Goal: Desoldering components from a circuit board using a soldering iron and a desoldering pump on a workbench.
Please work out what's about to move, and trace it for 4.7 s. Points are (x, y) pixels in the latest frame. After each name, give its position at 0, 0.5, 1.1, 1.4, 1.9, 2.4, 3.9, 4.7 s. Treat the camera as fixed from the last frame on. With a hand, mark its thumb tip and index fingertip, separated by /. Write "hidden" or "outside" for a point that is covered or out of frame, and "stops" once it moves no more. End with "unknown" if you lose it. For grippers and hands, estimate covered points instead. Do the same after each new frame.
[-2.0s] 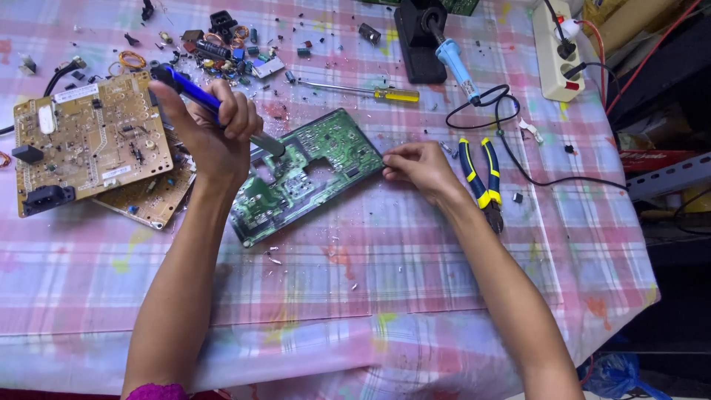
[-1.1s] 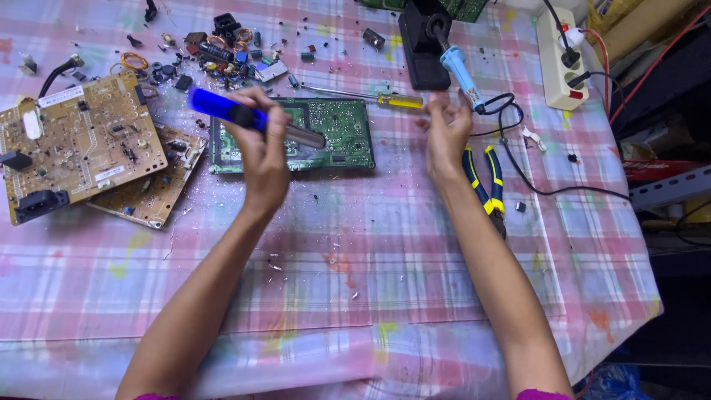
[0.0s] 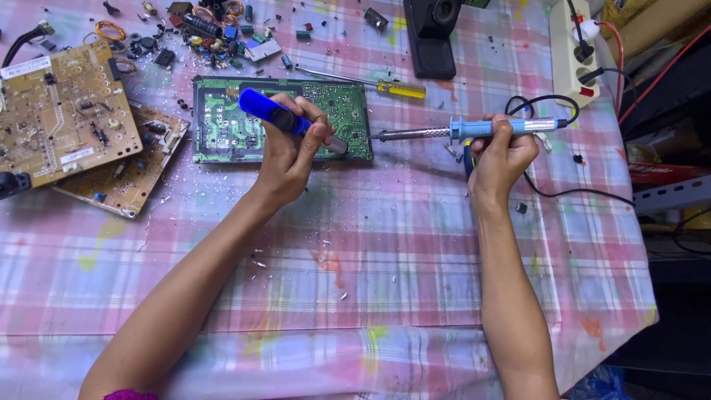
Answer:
light blue soldering iron: (467, 129) (462, 130) (463, 126) (459, 113) (452, 100) (462, 126) (409, 219) (433, 189)
left hand: (317, 123)/(305, 111) (316, 122)/(304, 110) (316, 121)/(304, 109) (314, 120)/(305, 109) (316, 118)/(301, 109) (313, 111)/(304, 101) (310, 112)/(300, 101) (331, 128)/(320, 117)
right hand: (499, 115)/(487, 119) (497, 116)/(485, 119) (492, 109)/(480, 117) (481, 88)/(471, 101) (467, 72)/(465, 83) (493, 111)/(482, 116) (411, 237)/(413, 232) (450, 195)/(445, 190)

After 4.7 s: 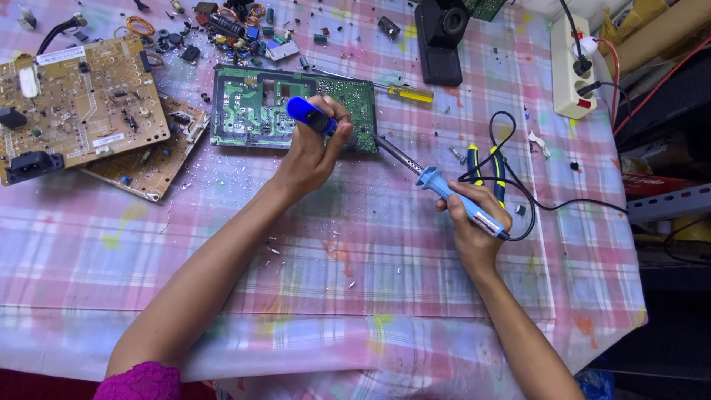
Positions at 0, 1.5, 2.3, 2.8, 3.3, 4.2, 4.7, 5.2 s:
blue desoldering pump: (318, 120) (330, 104) (376, 81) (307, 94) (319, 102) (320, 99) stops
light blue soldering iron: (439, 186) (441, 171) (476, 151) (455, 153) (451, 154) (450, 152) (439, 127) (431, 103)
left hand: (347, 125)/(337, 114) (352, 107)/(342, 94) (394, 96)/(389, 54) (336, 96)/(324, 82) (343, 104)/(335, 88) (344, 105)/(333, 94) (346, 106)/(338, 92) (342, 103)/(332, 86)
right hand: (455, 192)/(450, 188) (463, 172)/(451, 172) (504, 156)/(496, 160) (483, 152)/(472, 149) (477, 152)/(465, 150) (477, 152)/(466, 156) (449, 108)/(444, 116) (435, 82)/(433, 89)

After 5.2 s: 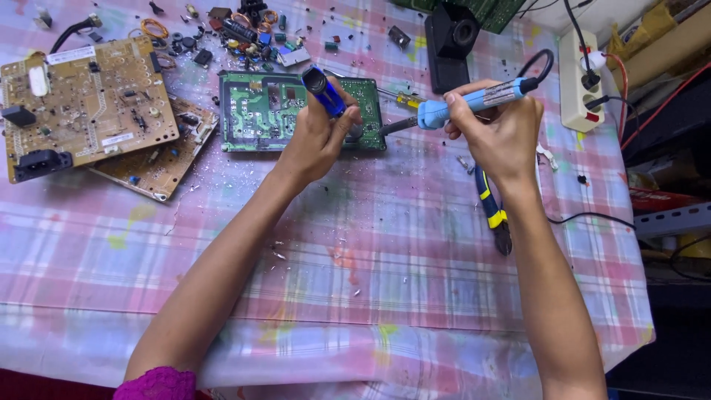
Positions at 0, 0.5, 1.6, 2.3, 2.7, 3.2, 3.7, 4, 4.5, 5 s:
blue desoldering pump: (331, 101) (326, 97) (278, 83) (263, 82) (331, 104) (342, 113) (352, 110) (413, 65) (330, 99) (342, 112)
light blue soldering iron: (444, 111) (450, 108) (467, 139) (467, 141) (467, 142) (467, 143) (479, 141) (479, 141) (469, 144) (469, 145)
left hand: (355, 109)/(346, 92) (350, 104)/(341, 88) (255, 70)/(286, 87) (262, 71)/(239, 68) (353, 105)/(340, 92) (361, 114)/(350, 101) (374, 115)/(364, 98) (426, 76)/(421, 47) (352, 101)/(344, 90) (366, 118)/(356, 104)
right hand: (449, 91)/(447, 98) (456, 88)/(453, 97) (495, 130)/(484, 139) (495, 131)/(486, 141) (493, 132)/(481, 136) (495, 132)/(483, 136) (508, 134)/(496, 137) (509, 137)/(500, 140) (498, 134)/(487, 138) (501, 133)/(487, 136)

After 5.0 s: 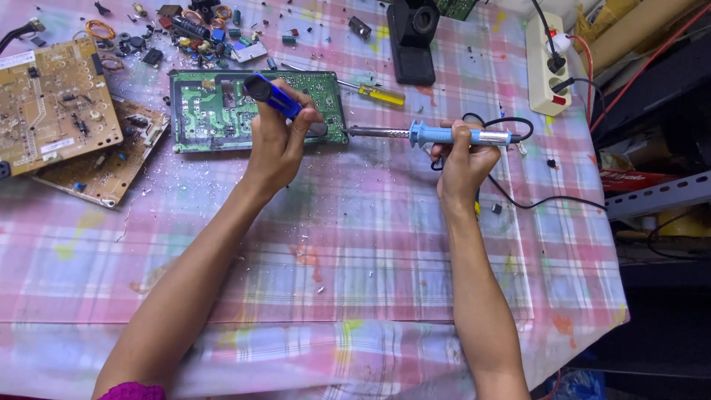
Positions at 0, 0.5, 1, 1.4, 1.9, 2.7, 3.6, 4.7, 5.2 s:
light blue soldering iron: (428, 134) (430, 135) (428, 133) (431, 134) (427, 141) (395, 184) (410, 165) (429, 141) (426, 140)
right hand: (457, 120)/(445, 124) (458, 122)/(446, 126) (455, 122)/(441, 124) (459, 120)/(445, 124) (454, 129)/(444, 136) (401, 194)/(399, 190) (431, 165)/(421, 165) (457, 129)/(446, 138) (455, 130)/(445, 140)

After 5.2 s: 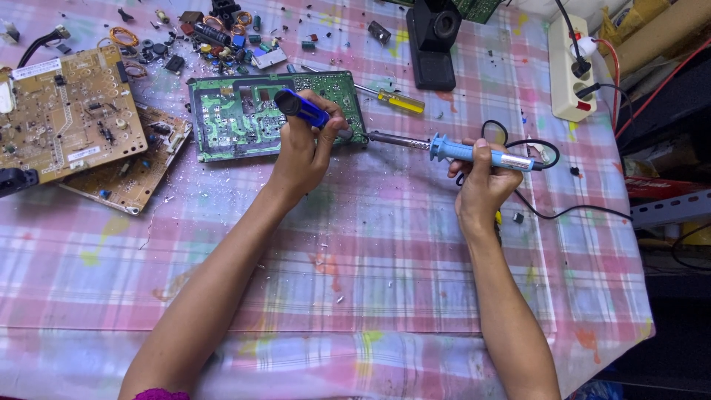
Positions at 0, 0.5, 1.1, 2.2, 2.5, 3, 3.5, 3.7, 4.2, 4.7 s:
blue desoldering pump: (312, 114) (314, 115) (240, 101) (307, 115) (312, 119) stops
light blue soldering iron: (448, 149) (425, 170) (412, 183) (448, 150) (441, 157) (446, 156) (445, 151) stops
left hand: (339, 117)/(327, 102) (343, 119)/(330, 105) (210, 104)/(260, 117) (333, 116)/(319, 102) (338, 122)/(324, 107) (338, 125)/(325, 112) (342, 124)/(330, 110) (346, 123)/(333, 106) stops
right hand: (479, 139)/(468, 149) (435, 173)/(430, 174) (416, 198)/(416, 192) (477, 141)/(465, 144) (461, 152)/(449, 157) (474, 152)/(458, 155) (475, 144)/(459, 150) (470, 137)/(457, 142) (482, 139)/(467, 144) (479, 140)/(463, 145)

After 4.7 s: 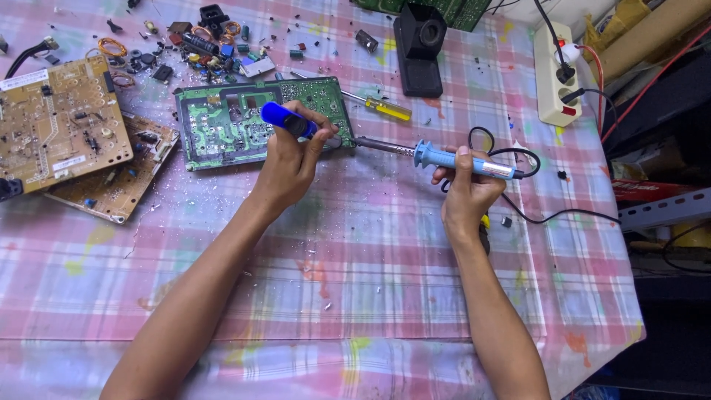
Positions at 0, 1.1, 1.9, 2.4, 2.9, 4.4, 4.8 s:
blue desoldering pump: (300, 126) (297, 122) (291, 120) (294, 120) (379, 102) (296, 119) (297, 118)
light blue soldering iron: (434, 157) (418, 112) (417, 107) (431, 120) (475, 130) (435, 142) (430, 141)
left hand: (328, 131)/(315, 111) (322, 126)/(311, 107) (311, 120)/(298, 109) (314, 121)/(302, 107) (389, 124)/(381, 91) (320, 123)/(309, 107) (320, 122)/(311, 107)
right hand: (463, 145)/(448, 151) (420, 99)/(420, 95) (417, 88)/(417, 96) (446, 104)/(442, 108) (502, 120)/(493, 124) (459, 128)/(452, 136) (454, 123)/(445, 133)

